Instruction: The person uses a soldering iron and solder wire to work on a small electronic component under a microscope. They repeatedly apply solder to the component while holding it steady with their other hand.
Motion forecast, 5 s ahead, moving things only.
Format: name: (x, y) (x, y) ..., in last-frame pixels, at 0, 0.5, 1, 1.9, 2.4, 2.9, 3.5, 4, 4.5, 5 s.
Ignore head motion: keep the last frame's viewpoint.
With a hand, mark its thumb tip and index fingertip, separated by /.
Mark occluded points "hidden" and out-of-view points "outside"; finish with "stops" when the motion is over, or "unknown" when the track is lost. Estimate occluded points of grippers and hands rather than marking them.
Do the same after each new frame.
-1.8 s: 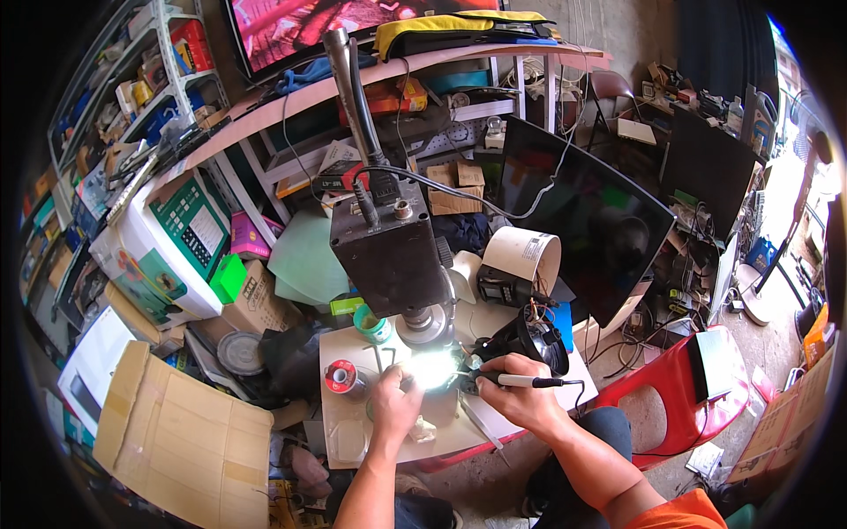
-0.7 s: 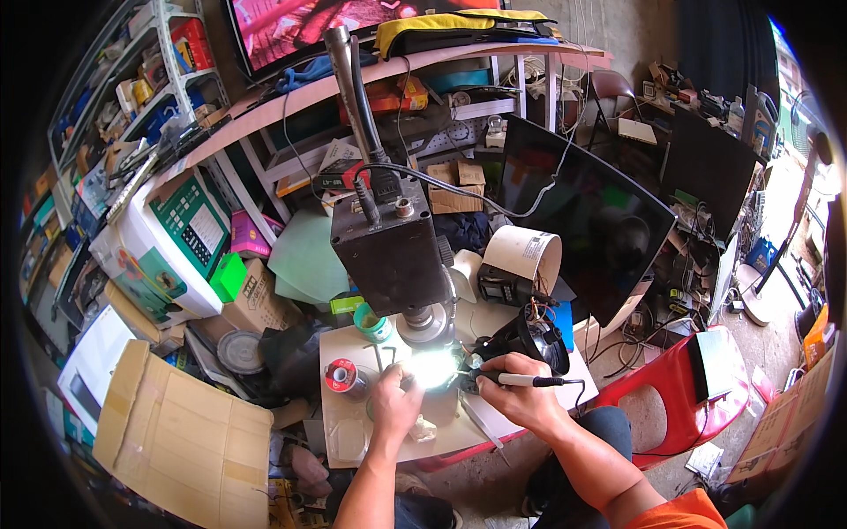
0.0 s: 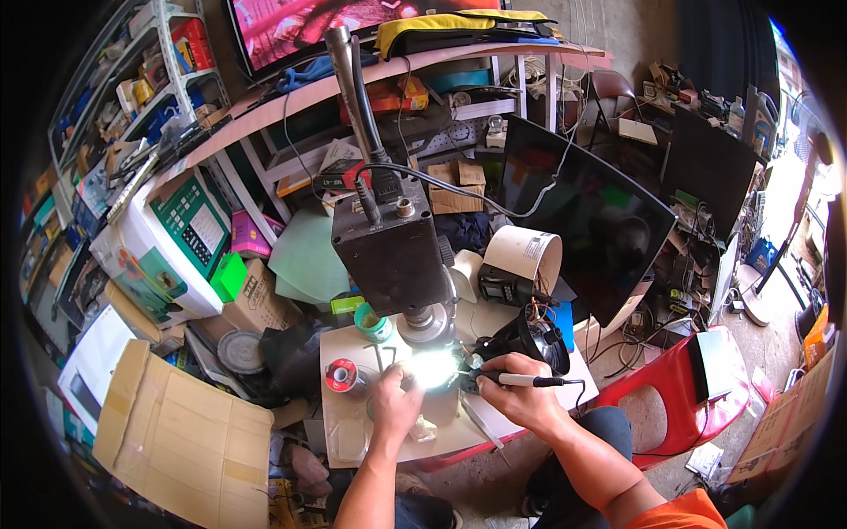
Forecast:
thin solder wire: (413, 377) (413, 377) (413, 377) (412, 377) (412, 377) (412, 378) (410, 377) (409, 377) (393, 367) hidden
left hand: (418, 376)/(415, 369) (418, 376)/(414, 372) (418, 378)/(414, 377) (418, 377)/(414, 376) (419, 377)/(414, 376) (418, 376)/(416, 371) (417, 376)/(415, 371) (416, 375)/(414, 373) (388, 369)/(388, 366) (403, 376)/(397, 356)

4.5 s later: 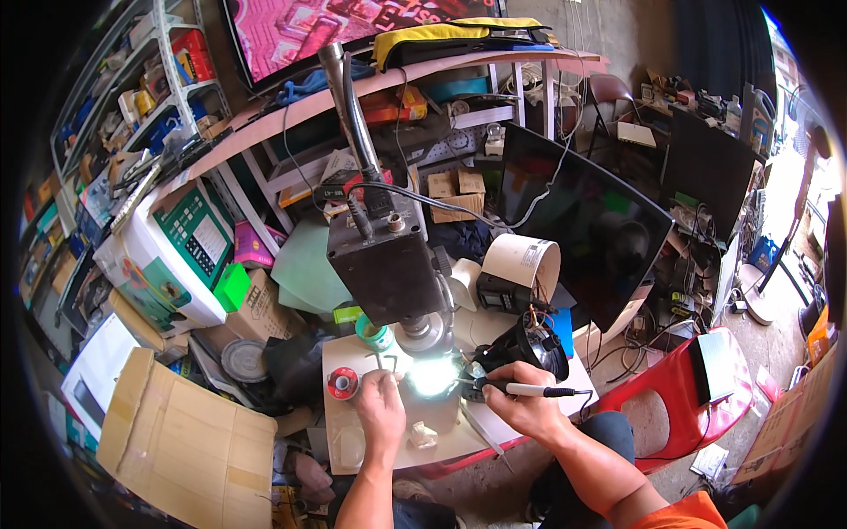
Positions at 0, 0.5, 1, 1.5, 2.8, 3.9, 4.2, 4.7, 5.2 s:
white and black soldering iron: (519, 389) (519, 390) (518, 389) (527, 389) (520, 386) (514, 380) (511, 379) (510, 382) (498, 385)
left hand: (389, 378)/(390, 374) (404, 384)/(399, 364) (448, 400)/(407, 359) (450, 399)/(408, 359) (461, 397)/(420, 370) (459, 397)/(421, 372) (459, 397)/(421, 371) (459, 396)/(420, 372) (457, 401)/(418, 379)

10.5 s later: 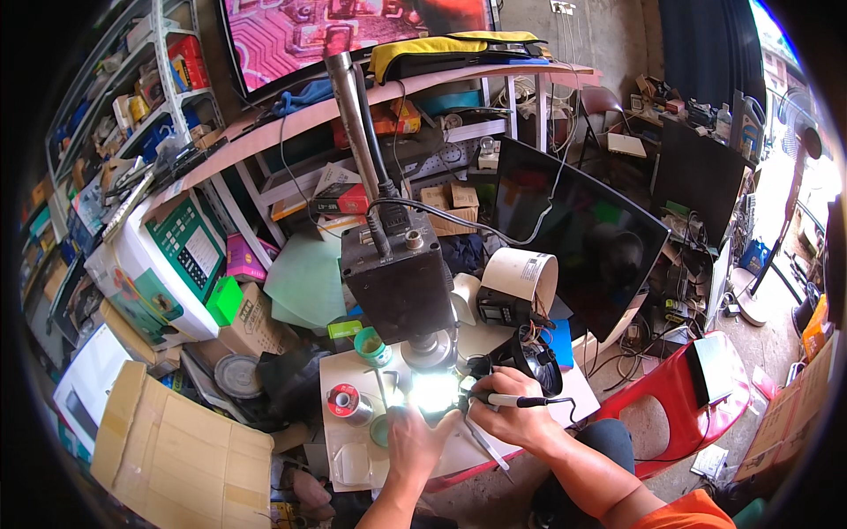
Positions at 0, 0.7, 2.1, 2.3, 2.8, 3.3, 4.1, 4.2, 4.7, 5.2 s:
white and black soldering iron: (499, 399) (499, 399) (500, 399) (499, 399) (500, 400) (500, 400) (502, 399) (503, 399) (513, 406) (531, 406)
right hand: (476, 406)/(480, 399) (476, 405)/(481, 399) (476, 404)/(480, 397) (476, 404)/(480, 397) (476, 404)/(481, 397) (476, 403)/(481, 391) (477, 404)/(483, 394) (477, 403)/(483, 394) (482, 405)/(491, 396) (495, 406)/(503, 393)

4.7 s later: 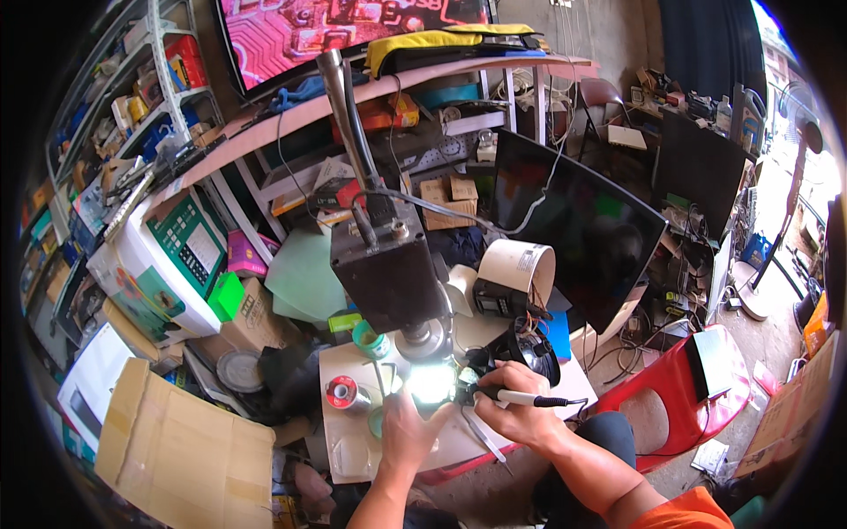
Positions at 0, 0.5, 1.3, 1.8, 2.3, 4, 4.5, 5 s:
white and black soldering iron: (510, 397) (527, 397) (551, 397) (541, 399) (540, 400) hidden (542, 398) (541, 398)
left hand: (450, 409)/(411, 381) (441, 411)/(395, 374) (441, 398)/(408, 351) (452, 400)/(415, 358) (449, 399)/(413, 360) (447, 392)/(415, 353) stops
right hand: (478, 396)/(487, 387) (491, 397)/(499, 384) (518, 395)/(525, 380) (505, 398)/(514, 388) (504, 399)/(513, 388) unknown

